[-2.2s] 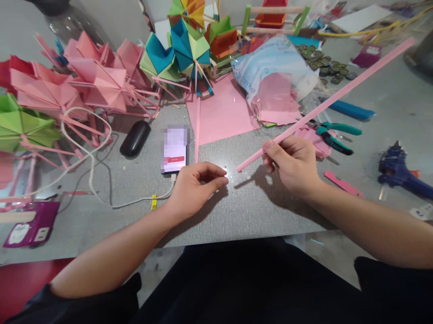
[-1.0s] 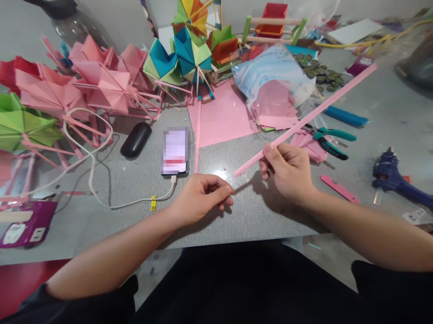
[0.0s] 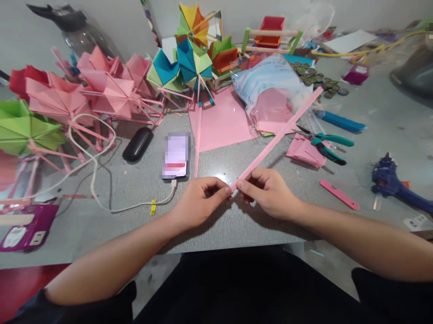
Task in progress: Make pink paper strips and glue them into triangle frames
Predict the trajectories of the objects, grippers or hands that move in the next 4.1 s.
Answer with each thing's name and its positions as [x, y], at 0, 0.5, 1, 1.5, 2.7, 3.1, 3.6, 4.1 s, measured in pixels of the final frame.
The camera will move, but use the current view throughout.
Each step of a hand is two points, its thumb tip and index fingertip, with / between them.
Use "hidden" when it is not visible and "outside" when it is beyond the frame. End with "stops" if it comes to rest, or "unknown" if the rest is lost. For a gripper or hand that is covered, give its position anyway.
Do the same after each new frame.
pink paper strip: [277, 139] [266, 141] [268, 150] [267, 150] [269, 151] [262, 148] [267, 150] [244, 171]
left hand: [234, 189]/[232, 201] [227, 186]/[224, 198] [227, 191]/[226, 201] [225, 190]/[224, 201] [225, 190]/[222, 201] [224, 188]/[222, 200] [225, 189]/[220, 201] [233, 192]/[233, 206]
right hand: [232, 183]/[240, 194] [233, 187]/[240, 188] [230, 188]/[234, 190] [230, 190]/[233, 193] [229, 182]/[237, 198] [230, 190]/[239, 188] [237, 169]/[246, 180] [241, 163]/[248, 178]

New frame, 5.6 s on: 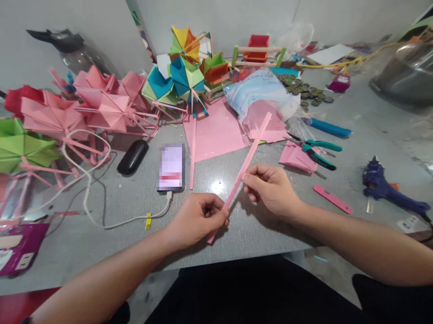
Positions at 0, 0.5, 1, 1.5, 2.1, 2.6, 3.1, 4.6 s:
pink paper strip: [240, 177] [240, 177] [236, 184] [223, 211] [217, 212] [227, 202] [218, 174] [217, 141]
pink paper strip: [193, 153] [193, 153] [193, 153] [193, 153] [193, 153] [193, 153] [193, 153] [202, 151]
left hand: [233, 212]/[226, 223] [232, 213]/[224, 221] [233, 214]/[218, 220] [240, 211]/[225, 226] [229, 209]/[222, 223] [233, 212]/[225, 224] [222, 186]/[218, 189] [186, 176]/[185, 182]
right hand: [236, 176]/[245, 183] [234, 182]/[237, 189] [244, 162]/[246, 180] [222, 205]/[228, 208] [243, 162]/[249, 178] [241, 161]/[252, 173] [250, 153]/[245, 162] [233, 178]/[227, 178]

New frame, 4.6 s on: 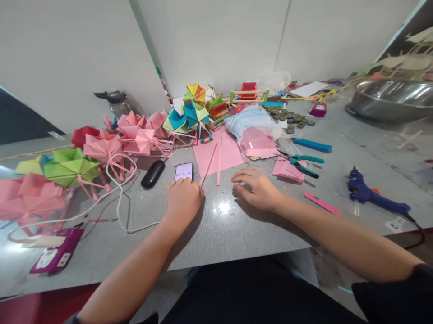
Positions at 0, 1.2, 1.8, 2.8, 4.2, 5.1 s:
pink paper strip: [208, 167] [249, 167] [228, 185] [148, 220] [230, 181] [227, 187]
left hand: [196, 187]/[195, 192] [230, 207]/[225, 217] [216, 186]/[216, 183] [147, 229]/[150, 227] [211, 183]/[205, 182] [216, 187]/[217, 196]
right hand: [233, 186]/[229, 187] [241, 167]/[246, 174] [243, 185]/[244, 183] [297, 246]/[312, 251] [234, 186]/[237, 184] [239, 182]/[238, 185]

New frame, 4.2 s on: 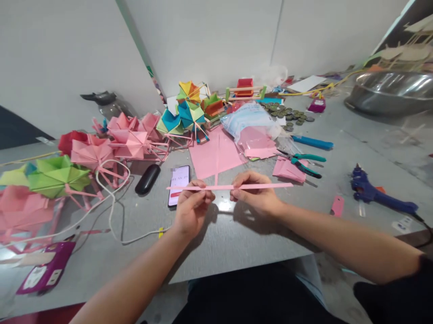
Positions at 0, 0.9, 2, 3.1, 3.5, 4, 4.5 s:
pink paper strip: [229, 187] [226, 195] [227, 204] [227, 205] [226, 202] stops
left hand: [209, 189]/[202, 187] [214, 195]/[216, 202] [220, 199]/[220, 198] [219, 199]/[221, 207] [220, 199]/[220, 205] [223, 194]/[230, 191] [223, 193]/[229, 195]
right hand: [233, 193]/[236, 189] [239, 188]/[237, 189] [237, 211]/[234, 217] [236, 215]/[234, 219] [229, 212]/[232, 216] [230, 213]/[232, 217] [228, 209]/[231, 217]

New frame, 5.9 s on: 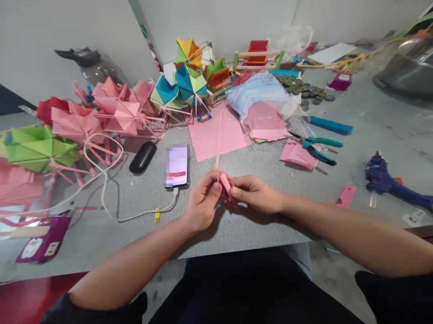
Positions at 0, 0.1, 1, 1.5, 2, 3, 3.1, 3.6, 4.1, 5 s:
left hand: [222, 182]/[229, 185] [222, 183]/[232, 185] [221, 191]/[227, 172] [221, 188]/[229, 181] [224, 188]/[230, 182] [225, 188]/[227, 183] [226, 189]/[228, 182] [227, 190]/[228, 184] [227, 190]/[228, 181] [224, 189]/[222, 168]
right hand: [229, 192]/[234, 205] [229, 195]/[234, 209] [229, 194]/[234, 203] [226, 197]/[228, 197] [228, 197]/[230, 199] [227, 196]/[230, 199] [227, 197]/[230, 198] [229, 194]/[233, 197] [231, 192]/[237, 195] [235, 180]/[240, 184]

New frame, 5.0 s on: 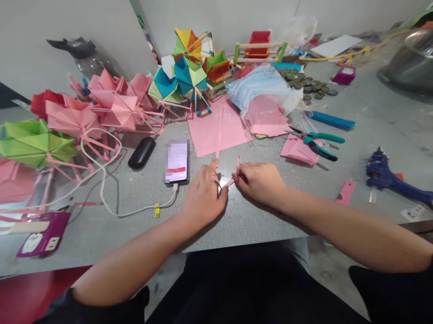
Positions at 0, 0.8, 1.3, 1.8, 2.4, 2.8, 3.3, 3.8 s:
pink paper strip: [229, 182] [227, 175] [224, 178] [219, 180] [221, 182] [224, 187] [227, 182] [230, 186]
left hand: [224, 185]/[222, 163] [220, 178]/[221, 180] [219, 175]/[227, 171] [219, 175]/[229, 171] [217, 181]/[231, 171] [225, 190]/[238, 176] [228, 186]/[238, 187] [232, 192]/[241, 187]
right hand: [235, 176]/[240, 179] [232, 178]/[238, 182] [226, 187]/[233, 187] [225, 191]/[227, 192] [227, 188]/[225, 194] [226, 188]/[225, 191] [233, 185]/[231, 183] [235, 188]/[234, 193]

